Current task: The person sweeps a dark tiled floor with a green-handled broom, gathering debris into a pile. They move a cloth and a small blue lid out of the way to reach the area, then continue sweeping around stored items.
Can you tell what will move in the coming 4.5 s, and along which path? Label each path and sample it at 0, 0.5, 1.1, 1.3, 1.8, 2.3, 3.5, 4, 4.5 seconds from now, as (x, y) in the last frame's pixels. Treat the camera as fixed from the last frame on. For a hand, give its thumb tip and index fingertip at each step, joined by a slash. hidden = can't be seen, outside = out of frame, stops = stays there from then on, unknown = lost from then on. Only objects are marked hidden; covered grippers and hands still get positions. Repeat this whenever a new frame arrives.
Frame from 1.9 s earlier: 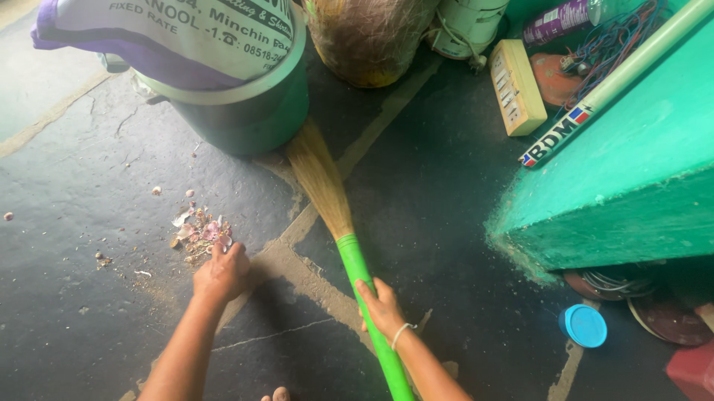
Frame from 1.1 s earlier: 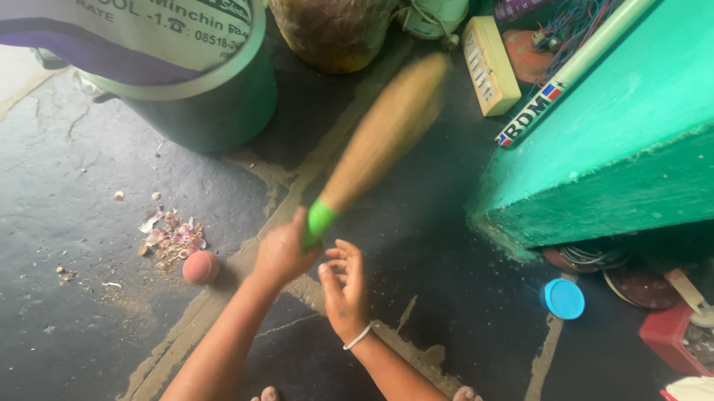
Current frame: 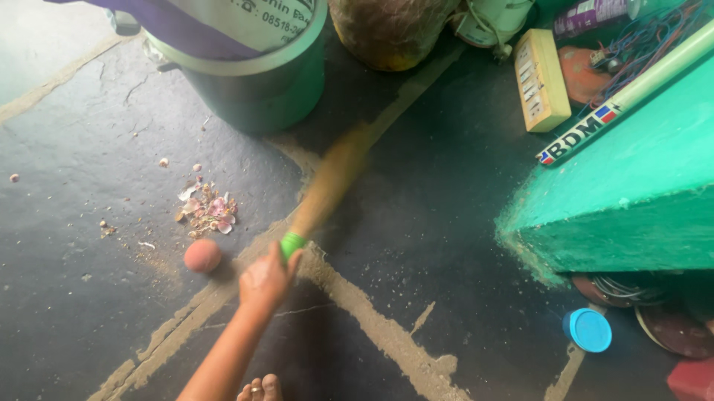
green-handled grass broom: (293, 241) (292, 213) (353, 214) (343, 128) (410, 97) (409, 111) (402, 125) stops
cream electrical switch box: (541, 80) (541, 80) (541, 80) (541, 80) (541, 80) (541, 80) outside outside outside
left hand: (299, 253)/(277, 252) (308, 222)/(283, 228) (416, 181)/(401, 161) (402, 102)/(390, 100) (395, 114)/(394, 104) (437, 82)/(424, 58) (426, 91)/(417, 67) stops
right hand: (513, 302)/(496, 289) (580, 140)/(563, 133) (435, 170)/(421, 146) (473, 152)/(463, 117) (524, 189)/(523, 176) (443, 185)/(445, 179) (593, 14)/outside outside outside

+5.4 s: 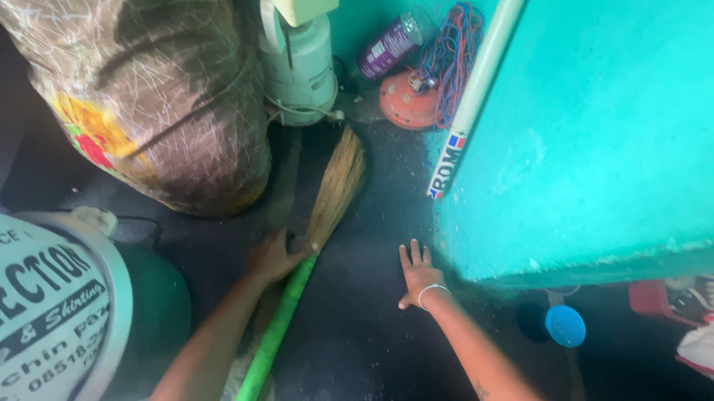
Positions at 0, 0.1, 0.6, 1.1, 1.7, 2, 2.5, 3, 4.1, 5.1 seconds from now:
green-handled grass broom: (306, 265) (302, 262) (364, 242) (398, 203) (425, 237) (438, 252) (411, 157) (446, 239) (434, 242) (401, 211)
purple-labelled plastic bottle: (392, 47) (392, 47) (392, 47) (392, 47) (392, 47) (392, 47) (392, 47) (392, 47) (339, 112) (353, 110)
left hand: (312, 250)/(283, 228) (315, 273)/(289, 245) (375, 244)/(355, 233) (307, 255)/(300, 246) (287, 263)/(278, 242) (280, 282)/(280, 226) (275, 285)/(276, 232) (282, 280)/(283, 226) (283, 276)/(285, 224) (277, 277)/(283, 226)
right hand: (402, 309)/(403, 245) (401, 307)/(402, 250) (344, 292)/(368, 256) (375, 217)/(397, 207) (421, 278)/(437, 241) (438, 306)/(458, 260) (406, 177)/(419, 151) (460, 282)/(464, 239) (455, 286)/(447, 235) (408, 246)/(410, 205)

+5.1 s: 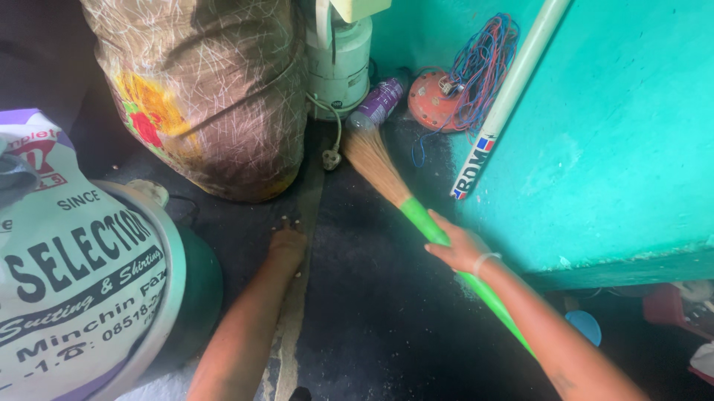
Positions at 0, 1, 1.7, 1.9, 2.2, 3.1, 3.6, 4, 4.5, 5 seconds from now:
green-handled grass broom: (419, 216) (416, 228) (441, 286) (423, 330) (433, 258) (431, 322) (431, 327) (450, 322) (456, 307) (434, 266)
left hand: (291, 273)/(300, 224) (299, 275)/(305, 227) (270, 292)/(278, 244) (253, 258)/(261, 230) (262, 230)/(266, 209) (259, 237)/(260, 218) (259, 239)/(260, 218) (265, 238)/(266, 220) (267, 242)/(270, 223) (264, 245)/(270, 226)
right hand: (428, 250)/(431, 210) (445, 264)/(427, 215) (450, 320)/(449, 268) (459, 361)/(440, 305) (446, 292)/(438, 243) (472, 354)/(447, 301) (467, 355)/(444, 300) (473, 360)/(464, 305) (465, 342)/(464, 290) (432, 295)/(441, 248)

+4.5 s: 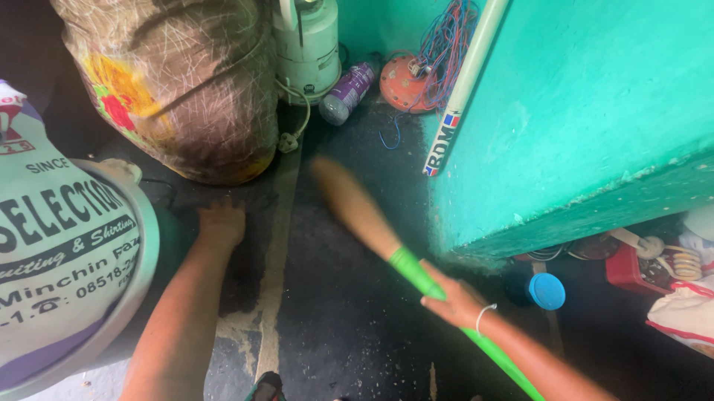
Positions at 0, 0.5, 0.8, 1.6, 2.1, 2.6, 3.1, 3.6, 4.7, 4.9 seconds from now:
green-handled grass broom: (407, 265) (388, 230) (347, 303) (360, 351) (352, 385) stops
green bucket holding a purple and white bag and cloth: (67, 245) (67, 245) (67, 245) (67, 245) (67, 245) (67, 245) outside outside (371, 175) (381, 161)
left hand: (237, 220)/(240, 202) (234, 222)/(241, 206) (244, 228)/(252, 208) (89, 222)/(65, 188) (35, 189)/outside outside outside outside/(33, 383) (298, 203)/(304, 195) (309, 201)/(302, 190)
right hand: (420, 300)/(419, 253) (392, 260)/(398, 217) (376, 339)/(357, 294) (397, 388)/(360, 349) (276, 331)/(259, 291) (144, 261)/(84, 263) (171, 272)/(130, 248) (170, 226)/(177, 230) (440, 219)/(440, 219) (442, 210)/(446, 206)

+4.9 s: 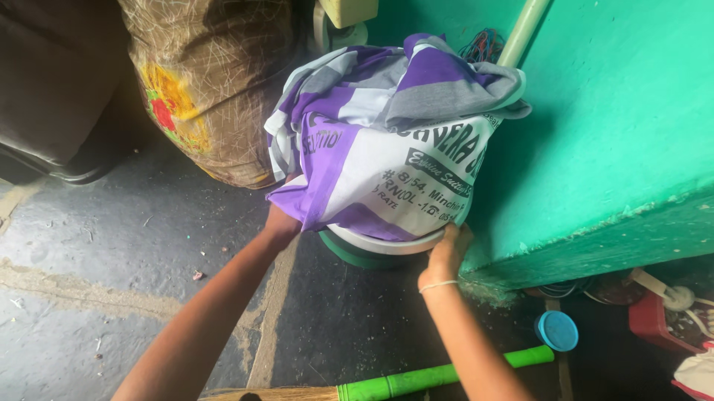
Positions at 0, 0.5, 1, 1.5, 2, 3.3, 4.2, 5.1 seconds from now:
green bucket holding a purple and white bag and cloth: (390, 167) (395, 145) (414, 112) (410, 117) (412, 119) (415, 132) stops
small container with blue lid: (557, 331) (557, 331) (557, 331) (557, 331) (557, 331) (557, 331) (557, 331) (528, 336)
left hand: (320, 201)/(316, 190) (342, 217)/(339, 204) (397, 196)/(349, 163) (398, 191)/(352, 160) (402, 196)/(381, 173) (419, 302)/(428, 252) (423, 333)/(436, 292) (371, 334)/(370, 280)
right hand: (451, 222)/(457, 217) (466, 201)/(451, 189) (498, 139)/(486, 141) (495, 136)/(491, 142) (423, 186)/(480, 159) (652, 383)/(632, 327) (665, 388)/(646, 340) (536, 362)/(525, 313)

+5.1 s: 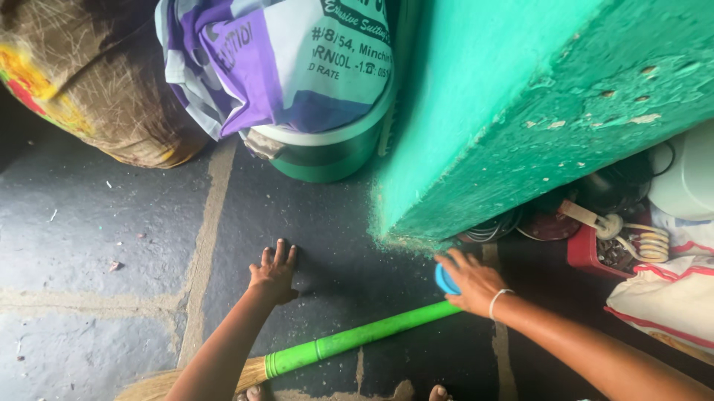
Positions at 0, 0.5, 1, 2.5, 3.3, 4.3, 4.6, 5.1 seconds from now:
green-handled grass broom: (301, 355) (301, 355) (301, 355) (296, 334) outside outside outside outside
small container with blue lid: (448, 277) (364, 284) (358, 188) (358, 188) (358, 188) (358, 188) (358, 188) hidden
left hand: (297, 298)/(293, 245) (299, 292)/(294, 240) (294, 301)/(269, 247) outside/(60, 400) outside outside outside outside
right hand: (451, 300)/(440, 255) (375, 306)/(348, 268) (309, 254)/(299, 225) (330, 342)/(319, 316) outside outside outside outside

